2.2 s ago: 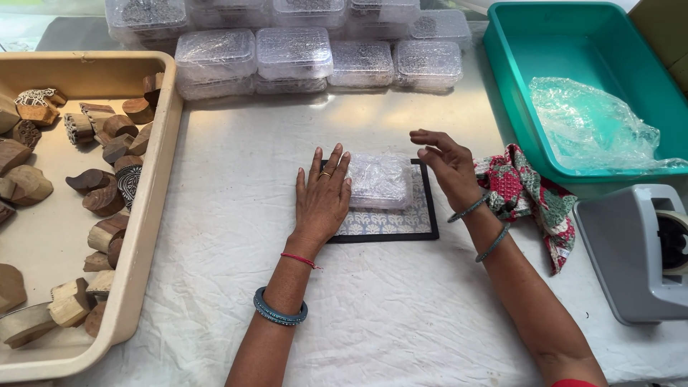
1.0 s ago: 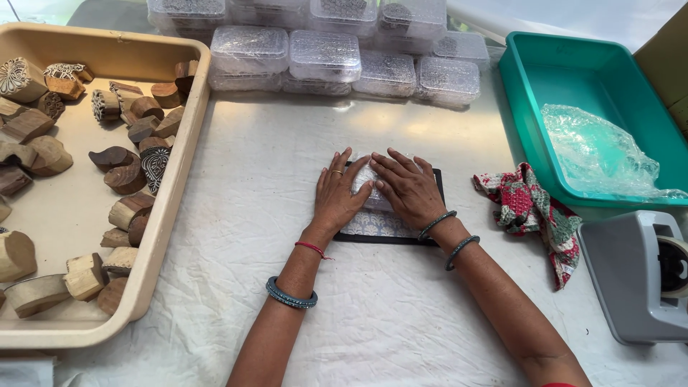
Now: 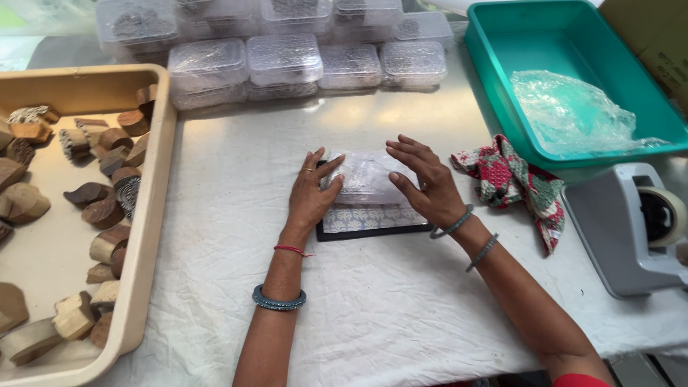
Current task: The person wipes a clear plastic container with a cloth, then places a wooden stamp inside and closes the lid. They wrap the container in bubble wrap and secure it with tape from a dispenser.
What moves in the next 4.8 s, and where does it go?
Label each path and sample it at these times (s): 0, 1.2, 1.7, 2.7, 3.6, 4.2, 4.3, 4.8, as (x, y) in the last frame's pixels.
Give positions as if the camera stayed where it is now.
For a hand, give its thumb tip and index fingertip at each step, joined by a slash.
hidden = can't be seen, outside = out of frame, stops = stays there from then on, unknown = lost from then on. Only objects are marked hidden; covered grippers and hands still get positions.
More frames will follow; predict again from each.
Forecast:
bubble-wrapped clear plastic container: (365, 177) (366, 176) (362, 177) (359, 174) (351, 178) (362, 174) (360, 176) (356, 176)
strip of clear tape: hidden (680, 258) outside (567, 232) (339, 166) hidden hidden hidden
left hand: (344, 178)/(343, 159) (341, 178)/(341, 158) (337, 177)/(336, 158) (335, 175)/(332, 152) (336, 174)/(333, 152) (338, 175)/(335, 152) (335, 176)/(332, 154) (334, 176)/(323, 147)
right hand: (390, 177)/(385, 151) outside/(686, 264) outside (574, 237)/(570, 233) (340, 168)/(356, 161) (446, 184)/(458, 167) (531, 206)/(540, 191) outside

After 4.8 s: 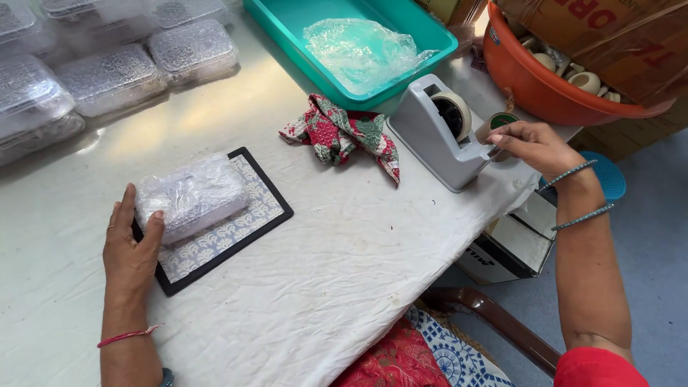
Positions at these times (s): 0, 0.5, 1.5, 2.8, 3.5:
strip of clear tape: (489, 145) (492, 128) (436, 139) hidden hidden
right hand: (498, 137)/(491, 134) (503, 129)/(500, 130) (440, 143)/(444, 143) (206, 155)/(217, 133) (519, 143)/(521, 139)

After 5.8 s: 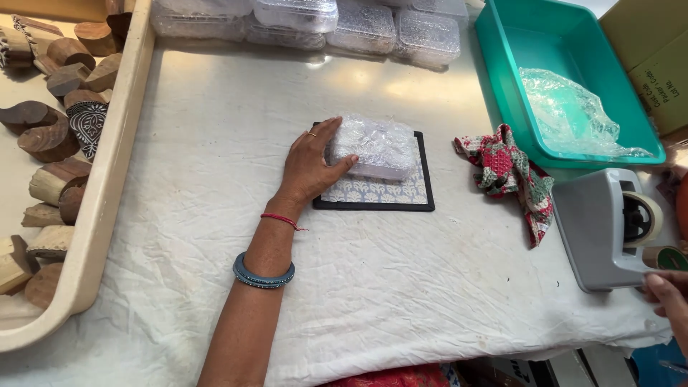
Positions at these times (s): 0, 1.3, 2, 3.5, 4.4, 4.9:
bubble-wrapped clear plastic container: (372, 148) (371, 148) (374, 148) (372, 147) (385, 130) (388, 135)
strip of clear tape: (643, 274) (375, 134) (397, 132) (384, 133) hidden hidden
left hand: (359, 160)/(340, 119) (361, 162)/(342, 118) (362, 162)/(343, 119) (361, 162)/(343, 119) (331, 118)/(335, 96) (361, 145)/(348, 113)
right hand: (636, 265)/(632, 267) (380, 131)/(385, 132) (403, 130)/(405, 131) (389, 133)/(395, 123) (406, 152)/(424, 115) (411, 153)/(428, 121)

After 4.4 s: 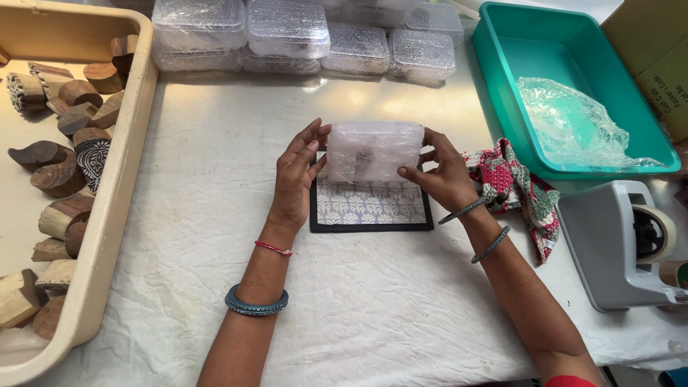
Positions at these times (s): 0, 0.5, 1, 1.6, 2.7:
bubble-wrapped clear plastic container: (374, 152) (378, 156) (382, 160) (364, 172) (362, 176)
left hand: (317, 146)/(322, 123) (351, 167)/(337, 137) (356, 177)/(345, 144) (316, 156)/(311, 125) (337, 177)/(329, 142)
right hand: (397, 171)/(415, 134) (402, 172)/(419, 140) (437, 143)/(425, 144) (408, 188)/(409, 157) (355, 207)/(355, 154)

